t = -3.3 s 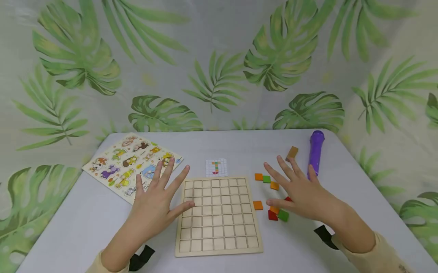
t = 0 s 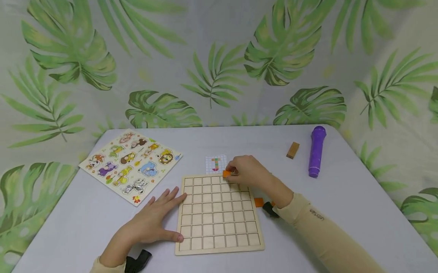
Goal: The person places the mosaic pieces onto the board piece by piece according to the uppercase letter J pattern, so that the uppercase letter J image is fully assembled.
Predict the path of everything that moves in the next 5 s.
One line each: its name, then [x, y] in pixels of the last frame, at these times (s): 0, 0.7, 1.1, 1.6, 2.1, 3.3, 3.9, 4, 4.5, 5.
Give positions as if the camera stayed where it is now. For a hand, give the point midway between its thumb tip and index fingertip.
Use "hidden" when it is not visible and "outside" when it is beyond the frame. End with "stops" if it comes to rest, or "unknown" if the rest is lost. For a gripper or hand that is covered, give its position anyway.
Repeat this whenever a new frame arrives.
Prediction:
orange square tile: [227, 174] [209, 187] stops
right hand: [230, 176] [212, 186] [211, 188] [210, 188] [210, 188] [210, 191] [221, 182] [225, 181] [255, 175] [271, 178]

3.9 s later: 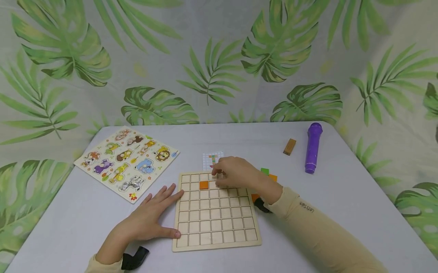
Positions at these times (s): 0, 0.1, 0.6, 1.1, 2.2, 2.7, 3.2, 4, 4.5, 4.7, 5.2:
light orange square tile: [273, 177] [273, 177] [273, 177] hidden [273, 179] [273, 178] [273, 177] [243, 178] [230, 182] [227, 183] [223, 183]
right hand: [219, 179] [222, 178] [252, 172] [268, 174] [275, 180] [275, 180] [274, 179] [247, 180] [234, 183] [230, 184] [227, 184]

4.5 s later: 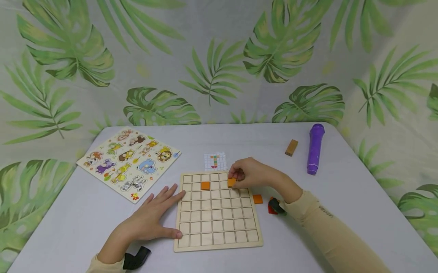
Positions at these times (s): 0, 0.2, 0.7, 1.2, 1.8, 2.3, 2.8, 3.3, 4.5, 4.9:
right hand: [235, 183] [232, 184] [229, 184] [227, 185] [227, 185] [227, 185] [227, 185] [227, 185] [277, 187] [275, 177]

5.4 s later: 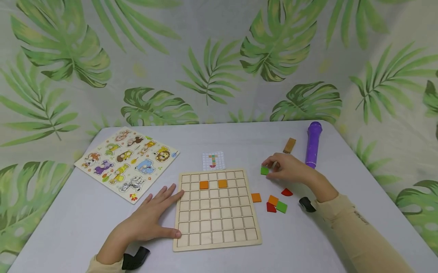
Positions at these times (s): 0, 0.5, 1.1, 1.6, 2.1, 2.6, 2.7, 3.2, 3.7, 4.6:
green square tile: [264, 171] [264, 171] [256, 170] [242, 170] [229, 173] [221, 177] [220, 177] [216, 182] [214, 184] [213, 184]
right hand: [267, 172] [266, 172] [258, 170] [244, 171] [231, 174] [223, 177] [222, 178] [218, 182] [217, 185] [215, 185]

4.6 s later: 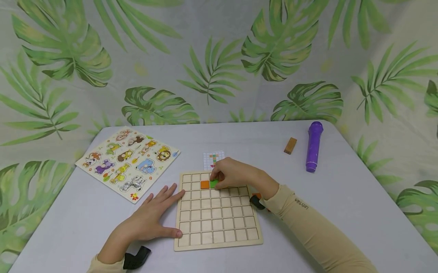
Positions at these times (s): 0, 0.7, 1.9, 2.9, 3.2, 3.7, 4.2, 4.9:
orange square tile: [258, 196] [258, 196] [258, 196] [258, 196] [257, 197] [257, 197] [257, 198] [248, 192]
right hand: [216, 185] [218, 186] [241, 176] [259, 195] [259, 198] [259, 198] [260, 198] [251, 192]

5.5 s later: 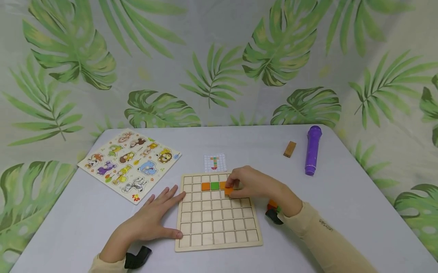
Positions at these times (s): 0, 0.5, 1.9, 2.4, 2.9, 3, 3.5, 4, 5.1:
orange square tile: [229, 191] [218, 194] stops
right hand: [232, 192] [221, 194] [218, 196] [228, 193] [250, 189] [254, 189] [273, 191] [282, 206] [287, 210]

